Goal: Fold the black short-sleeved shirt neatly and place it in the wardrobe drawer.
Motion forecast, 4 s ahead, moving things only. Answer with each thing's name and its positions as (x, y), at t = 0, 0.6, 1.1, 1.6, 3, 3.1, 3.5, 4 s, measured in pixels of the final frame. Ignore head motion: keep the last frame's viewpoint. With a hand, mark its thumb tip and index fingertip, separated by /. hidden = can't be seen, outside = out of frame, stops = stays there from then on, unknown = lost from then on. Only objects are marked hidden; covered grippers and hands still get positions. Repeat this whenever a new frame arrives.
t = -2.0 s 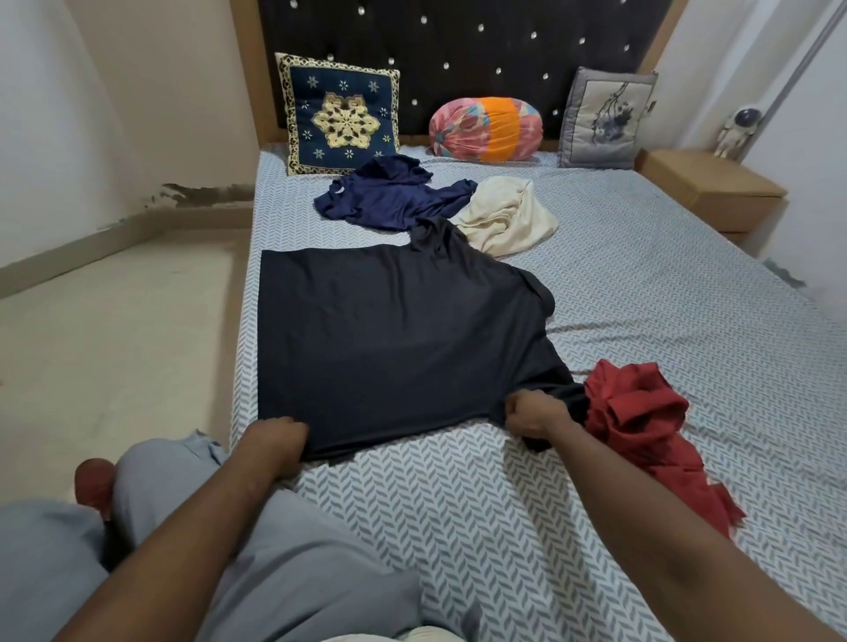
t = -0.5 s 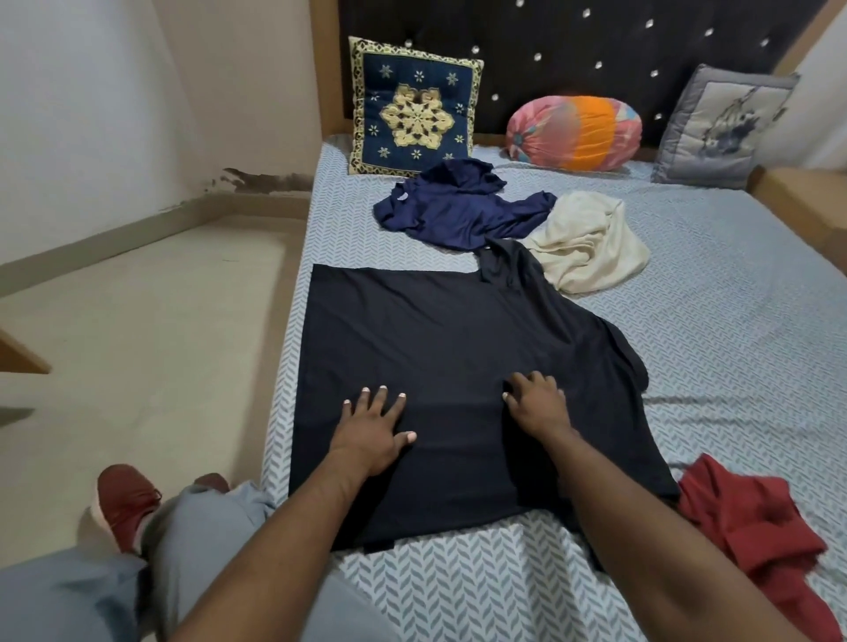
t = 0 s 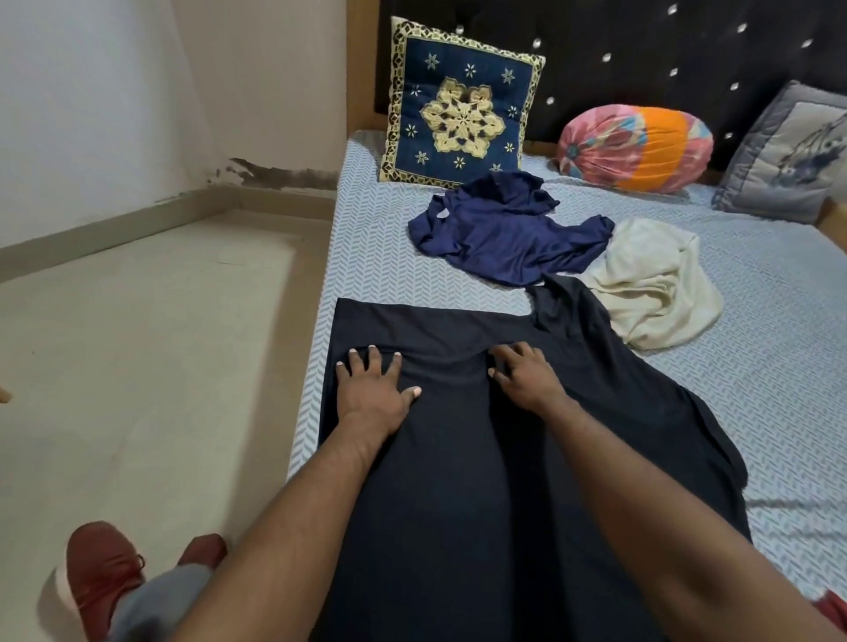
black short-sleeved polo shirt: (510, 457) (510, 457) (510, 457) (512, 447) (509, 417) (505, 422) (496, 418) (493, 419)
left hand: (418, 383)/(395, 348) (396, 328)/(366, 291) (467, 534)/(456, 470) outside (336, 472)/(329, 430) (381, 488)/(371, 437) (479, 540)/(468, 470) (484, 544)/(464, 456)
right hand: (491, 371)/(494, 353) (458, 330)/(456, 304) (532, 473)/(534, 456) outside (613, 448)/(623, 435) (609, 458)/(637, 448) (637, 551)/(649, 535) (755, 449)/(761, 434)

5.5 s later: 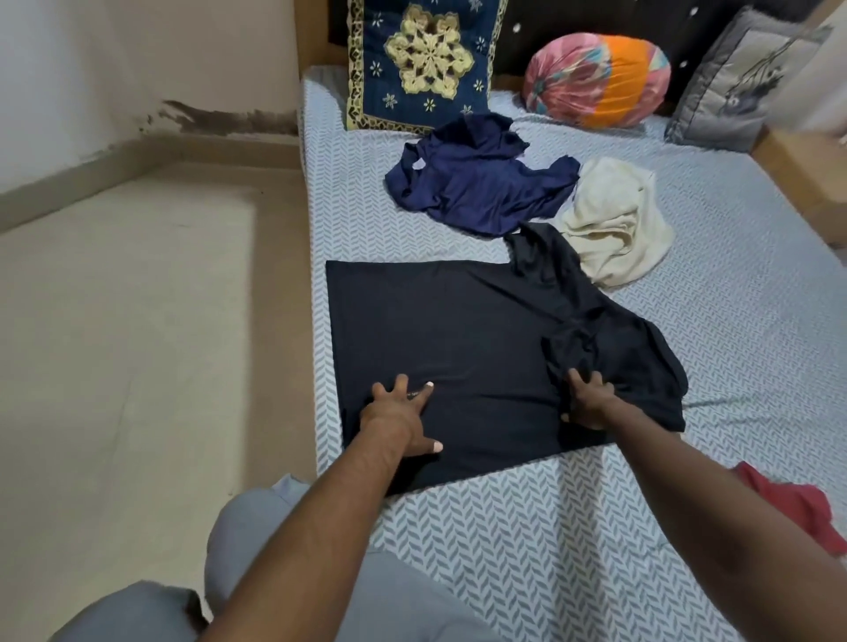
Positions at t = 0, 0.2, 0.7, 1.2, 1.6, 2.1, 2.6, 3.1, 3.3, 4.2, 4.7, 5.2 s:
black short-sleeved polo shirt: (492, 360) (492, 360) (492, 360) (477, 368) (481, 365) (482, 365) (500, 375) (528, 389) (529, 389) (526, 385) (517, 384) (530, 393)
left hand: (440, 448)/(427, 381) (442, 420)/(430, 370) (463, 413)/(430, 371) (462, 347)/(454, 273) (463, 348)/(453, 275) (377, 270)/(377, 255) (345, 306)/(354, 288) (357, 394)/(365, 378) (384, 400)/(376, 364) (498, 423)/(474, 354) stops
right hand: (563, 415)/(573, 368) (560, 414)/(570, 364) (589, 319)/(595, 328) (581, 273)/(582, 275) (610, 256)/(607, 250) (530, 263)/(523, 261) (559, 284)/(558, 278) (577, 369)/(576, 363) (569, 379)/(563, 368) (621, 317)/(617, 313) (564, 322)/(570, 309) (660, 375)/(663, 380)

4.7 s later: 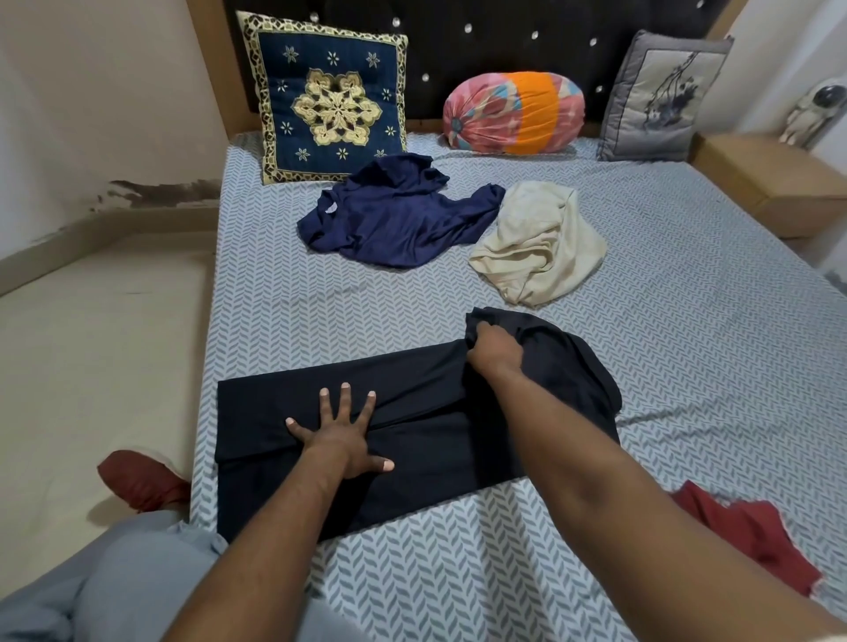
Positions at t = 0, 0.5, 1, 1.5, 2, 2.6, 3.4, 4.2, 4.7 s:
black short-sleeved polo shirt: (417, 421) (414, 430) (414, 429) (414, 430) (412, 427) (412, 424) (421, 429) (421, 429) (413, 445)
left hand: (395, 467)/(370, 393) (395, 471)/(365, 391) (396, 470)/(360, 391) (395, 472)/(359, 393) (395, 471)/(359, 392) (395, 470)/(359, 392) (398, 466)/(356, 396) (257, 424)/(224, 385) (236, 514)/(208, 507)
right hand: (473, 349)/(481, 334) (574, 394)/(578, 399) (623, 402)/(632, 401) (557, 385)/(558, 378) (561, 352)/(565, 343) (584, 354)/(593, 339) (505, 369)/(509, 343) (412, 388)/(418, 365) (205, 449)/(245, 396)

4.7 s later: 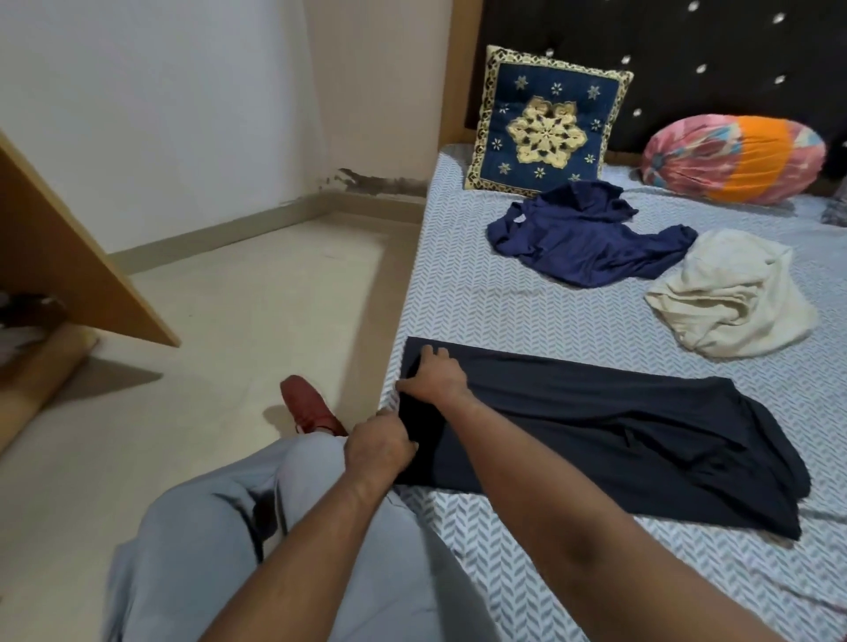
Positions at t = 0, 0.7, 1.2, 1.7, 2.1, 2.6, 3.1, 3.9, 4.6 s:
black short-sleeved polo shirt: (589, 434) (615, 439) (617, 435) (613, 435) (617, 436) (617, 433) (615, 430) (520, 402) (566, 424)
left hand: (409, 441)/(387, 429) (455, 455)/(457, 437) (459, 461)/(473, 442) (482, 445)/(464, 444) (461, 465)/(463, 416) (460, 468)/(467, 419) (469, 457)/(432, 428) (346, 395)/(343, 389) (497, 450)/(478, 398)
right hand: (397, 383)/(428, 353) (450, 369)/(454, 373) (468, 379)/(477, 376) (472, 372)/(483, 376) (478, 374)/(485, 378) (462, 355)/(456, 334) (441, 367)/(463, 350) (371, 322)/(373, 323) (588, 405)/(579, 360)

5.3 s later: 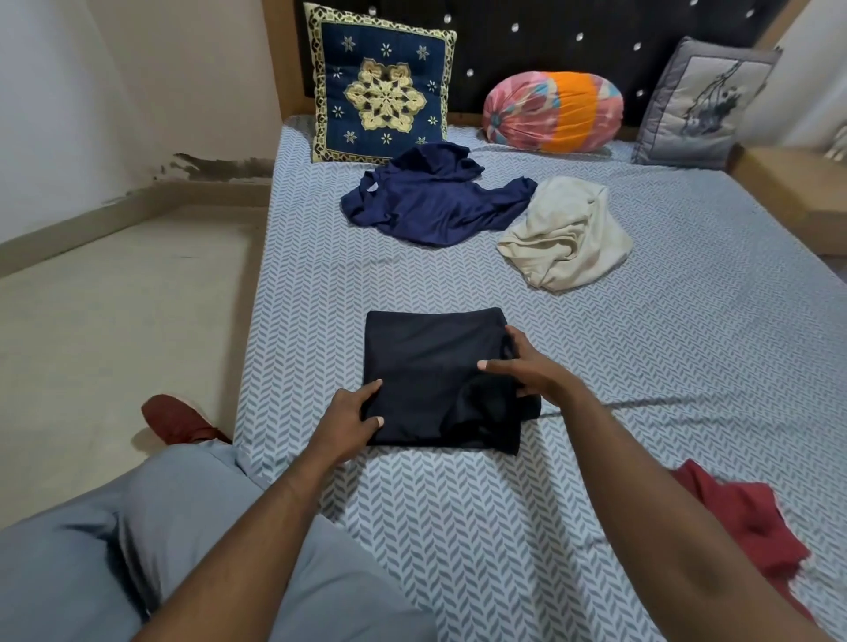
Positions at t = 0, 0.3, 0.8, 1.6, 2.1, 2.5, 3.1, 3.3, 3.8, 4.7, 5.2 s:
black short-sleeved polo shirt: (443, 379) (444, 381) (408, 391) (366, 388) (368, 366) (394, 387) (403, 412) stops
left hand: (380, 421)/(376, 380) (380, 426)/(377, 381) (308, 408)/(323, 372) (423, 473)/(413, 412) (370, 428)/(365, 401) (275, 356)/(289, 324) (346, 338)/(336, 327) (344, 381)/(325, 382) (334, 436)/(308, 439) (334, 331)/(327, 324) (336, 354)/(330, 348)
right hand: (478, 366)/(502, 327) (512, 400)/(523, 351) (499, 374)/(498, 351) (464, 361)/(443, 358) (460, 333)/(449, 326) (503, 321)/(505, 307) (470, 338)/(476, 334) (471, 385)/(487, 384) (476, 409)/(493, 417) (468, 341)/(470, 341) (462, 357)/(472, 362)

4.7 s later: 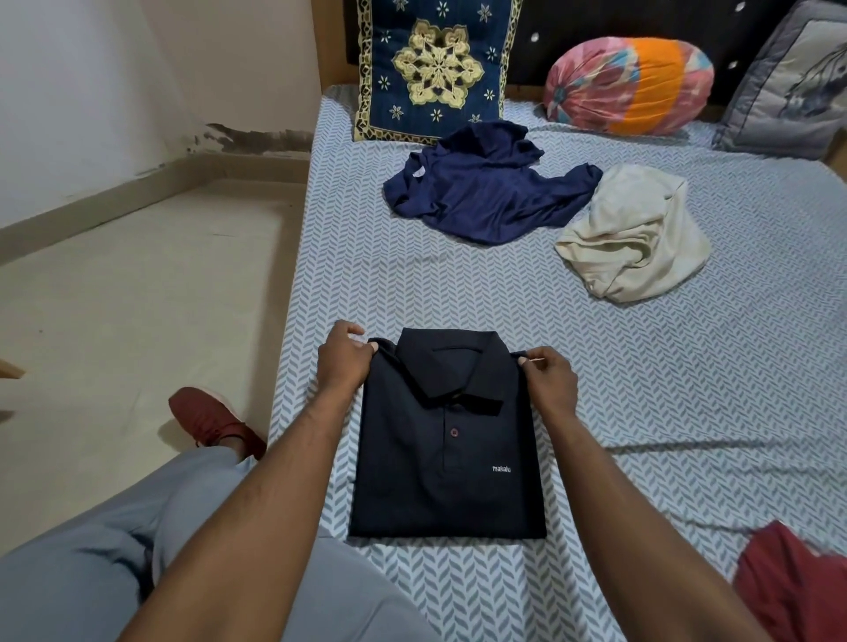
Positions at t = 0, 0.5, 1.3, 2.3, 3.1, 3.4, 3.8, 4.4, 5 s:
left hand: (375, 343)/(367, 334) (376, 368)/(370, 361) (386, 440)/(368, 416) (446, 476)/(429, 400) (408, 420)/(380, 367) (401, 481)/(366, 450) (397, 493)/(375, 471) (401, 438)/(392, 381) (389, 435)/(390, 360)
right hand: (523, 360)/(524, 359) (514, 377)/(525, 384) (515, 432)/(527, 418) (451, 344)/(447, 326) (499, 380)/(504, 362) (507, 476)/(532, 478) (518, 475)/(538, 458) (511, 436)/(503, 390) (500, 439)/(509, 374)

